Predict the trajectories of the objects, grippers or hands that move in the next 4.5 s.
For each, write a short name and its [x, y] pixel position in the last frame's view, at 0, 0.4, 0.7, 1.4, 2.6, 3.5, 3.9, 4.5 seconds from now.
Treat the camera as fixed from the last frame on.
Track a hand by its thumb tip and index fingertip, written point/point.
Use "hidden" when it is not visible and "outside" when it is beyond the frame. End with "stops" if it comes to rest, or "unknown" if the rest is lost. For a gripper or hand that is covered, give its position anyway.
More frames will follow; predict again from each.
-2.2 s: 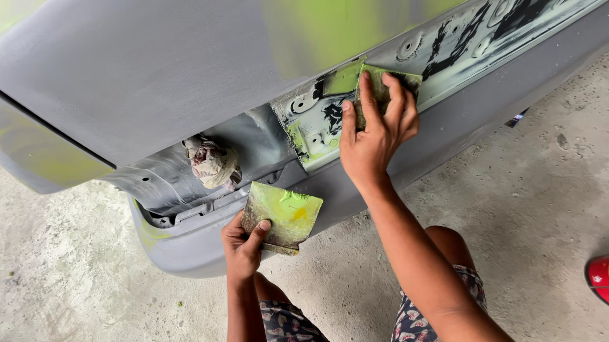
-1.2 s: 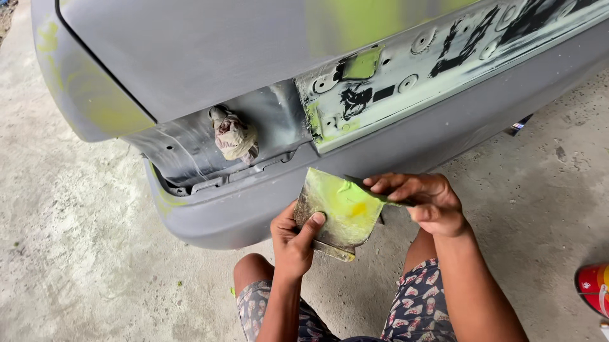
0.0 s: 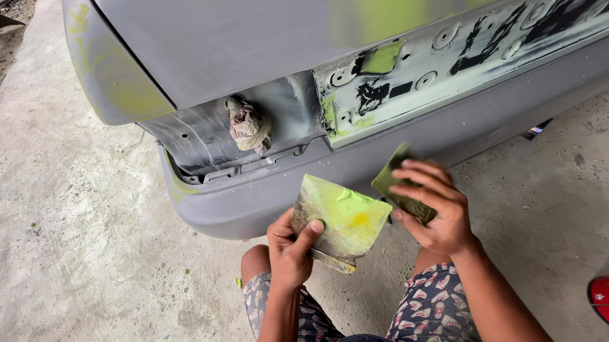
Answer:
metal putty scraper with green filler and a yellow spot: [338, 219] [349, 213] [356, 237] [348, 249] [391, 254] [361, 253] [355, 244] [350, 226]
metal putty scraper with a green edge and crusted grip: [406, 184] [416, 201] [396, 194] [331, 199] [374, 206] [393, 222] [404, 227] [435, 208]
left hand: [319, 223]/[319, 225] [329, 215]/[332, 211] [337, 237]/[340, 209] [329, 250]/[332, 236] [371, 250]/[375, 241] [360, 252]/[358, 221] [350, 246]/[354, 247] [335, 234]/[339, 221]
right hand: [396, 208]/[395, 188] [381, 230]/[402, 230] [414, 204]/[399, 181] [391, 75]/[407, 39] [404, 226]/[386, 226] [402, 224]/[396, 216] [425, 259]/[395, 239] [442, 242]/[442, 200]

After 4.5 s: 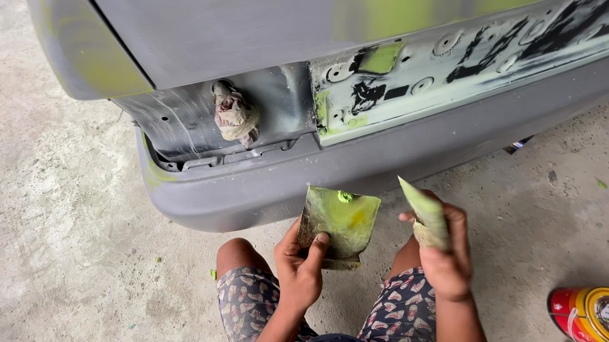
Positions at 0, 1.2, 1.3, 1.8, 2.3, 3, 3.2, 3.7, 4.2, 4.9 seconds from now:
metal putty scraper with green filler and a yellow spot: [338, 226] [282, 171] [283, 173] [287, 173] stops
metal putty scraper with a green edge and crusted grip: [425, 215] [420, 219] [424, 218] [394, 120] [382, 97] [381, 99] [384, 105] [375, 104] [378, 98] [390, 95]
left hand: [321, 234]/[327, 220] [265, 175]/[253, 185] [268, 179]/[260, 187] [272, 178]/[263, 188] [272, 178]/[263, 187] [273, 178]/[266, 184] stops
right hand: [429, 250]/[433, 207] [461, 227]/[433, 199] [462, 228]/[438, 197] [383, 137]/[383, 109] [365, 110]/[372, 79] [368, 120]/[371, 80] [375, 128]/[372, 90] [368, 130]/[356, 97] [366, 124]/[360, 84] [381, 116]/[372, 87]

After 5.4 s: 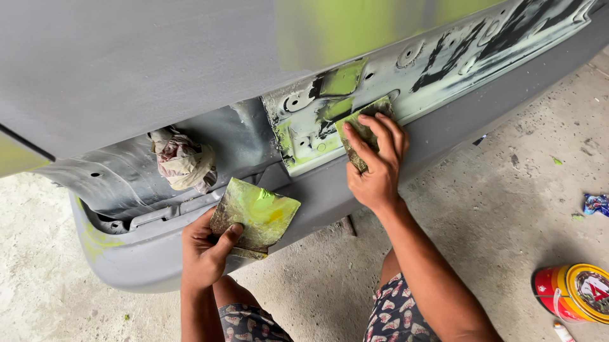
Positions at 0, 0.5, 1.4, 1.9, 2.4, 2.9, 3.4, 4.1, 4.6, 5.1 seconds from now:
metal putty scraper with green filler and a yellow spot: [253, 217] [253, 216] [254, 215] [283, 236] [328, 267] [315, 264] [307, 263] [252, 210] [252, 210] [247, 213]
metal putty scraper with a green edge and crusted grip: [367, 131] [354, 136] [368, 114] [370, 199] [381, 225] [387, 276] [390, 254] [374, 135] [357, 127] [353, 122]
left hand: [238, 226]/[232, 234] [238, 225]/[236, 229] [239, 223]/[236, 228] [264, 245]/[266, 245] [308, 273]/[310, 268] [299, 270]/[306, 273] [288, 277]/[294, 264] [236, 220]/[233, 217] [236, 222]/[234, 220] [230, 222]/[226, 226]
right hand: [361, 153]/[346, 125] [344, 162]/[329, 131] [356, 142]/[345, 104] [369, 215]/[366, 192] [386, 238]/[370, 222] [390, 308]/[369, 299] [395, 289]/[371, 270] [375, 137]/[374, 127] [364, 120]/[365, 118] [362, 118]/[369, 110]

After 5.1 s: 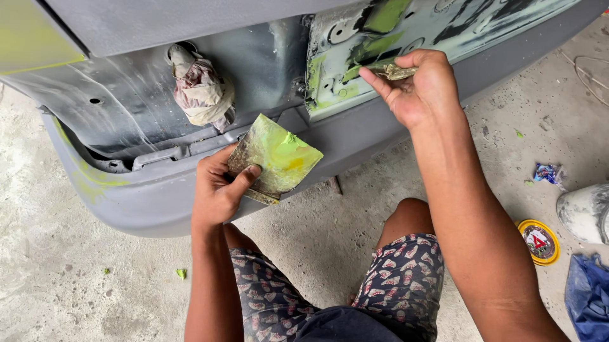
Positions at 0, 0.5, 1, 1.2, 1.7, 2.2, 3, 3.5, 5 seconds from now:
metal putty scraper with green filler and a yellow spot: [273, 159] [275, 158] [273, 156] [273, 156] [273, 154] [273, 153] [273, 154] [274, 155] [355, 209]
metal putty scraper with a green edge and crusted grip: [387, 69] [396, 73] [408, 59] [389, 81] [382, 73] [391, 64] [394, 58] [385, 78] [427, 206]
left hand: [256, 167]/[251, 172] [259, 168]/[249, 176] [256, 165]/[249, 171] [256, 165]/[250, 172] [257, 162]/[245, 173] [256, 163]/[247, 170] [257, 163]/[252, 169] [256, 165]/[248, 172] [345, 214]/[344, 208]
right hand: [400, 65]/[405, 57] [405, 72]/[406, 61] [423, 58]/[427, 52] [403, 83]/[402, 71] [397, 74]/[402, 65] [409, 62]/[409, 57] [404, 49]/[396, 49] [397, 79]/[399, 70] [434, 212]/[420, 211]

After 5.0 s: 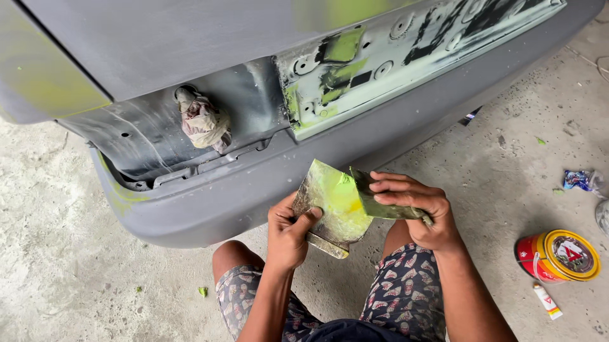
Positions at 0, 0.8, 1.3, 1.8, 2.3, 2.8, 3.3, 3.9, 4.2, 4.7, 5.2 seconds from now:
metal putty scraper with green filler and a yellow spot: [330, 206] [339, 197] [324, 176] [275, 161] [272, 160] [271, 164] [272, 160] stops
metal putty scraper with a green edge and crusted grip: [385, 197] [394, 183] [391, 184] [454, 142] [427, 36] [421, 38] [436, 25] [430, 21] [432, 25] [417, 40] [402, 49]
left hand: [322, 211]/[321, 205] [329, 206]/[335, 193] [315, 198]/[307, 174] [262, 166]/[254, 176] [261, 165]/[255, 172] stops
right hand: [392, 202]/[378, 201] [395, 218]/[377, 179] [399, 197]/[375, 175] [490, 153]/[464, 117] [412, 63]/[402, 37] [406, 60]/[395, 41] [422, 52]/[412, 29] [418, 48]/[414, 17] [420, 54]/[413, 23] [405, 63]/[399, 35] [389, 72]/[387, 42]

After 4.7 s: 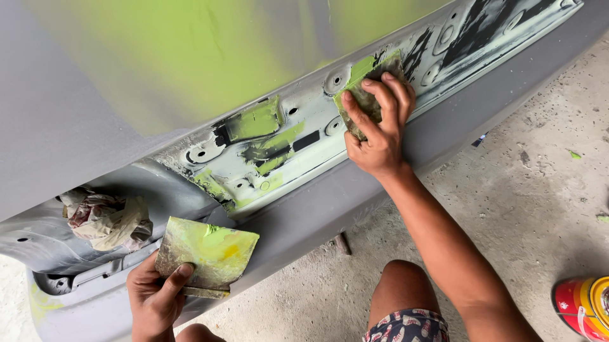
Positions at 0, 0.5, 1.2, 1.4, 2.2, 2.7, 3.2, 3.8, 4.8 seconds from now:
metal putty scraper with green filler and a yellow spot: [206, 256] [207, 253] [204, 253] [205, 254] [214, 252] [293, 309] [267, 320] [291, 286] [282, 278]
metal putty scraper with a green edge and crusted grip: [371, 96] [353, 109] [379, 82] [370, 91] [332, 143] [366, 258] [397, 72] [397, 113] [376, 243]
left hand: [187, 266]/[184, 274] [188, 264]/[184, 272] [185, 263]/[188, 262] [185, 265]/[186, 266] [194, 267]/[195, 260] [266, 322]/[257, 332] [245, 334]/[253, 313] [270, 298]/[273, 294] [259, 293]/[261, 266]
right hand: [363, 122]/[343, 95] [343, 135]/[328, 105] [365, 110]/[354, 69] [356, 117]/[352, 76] [321, 164]/[311, 126] [382, 280]/[343, 272] [380, 100]/[378, 55] [380, 141]/[380, 102] [350, 261]/[357, 269]

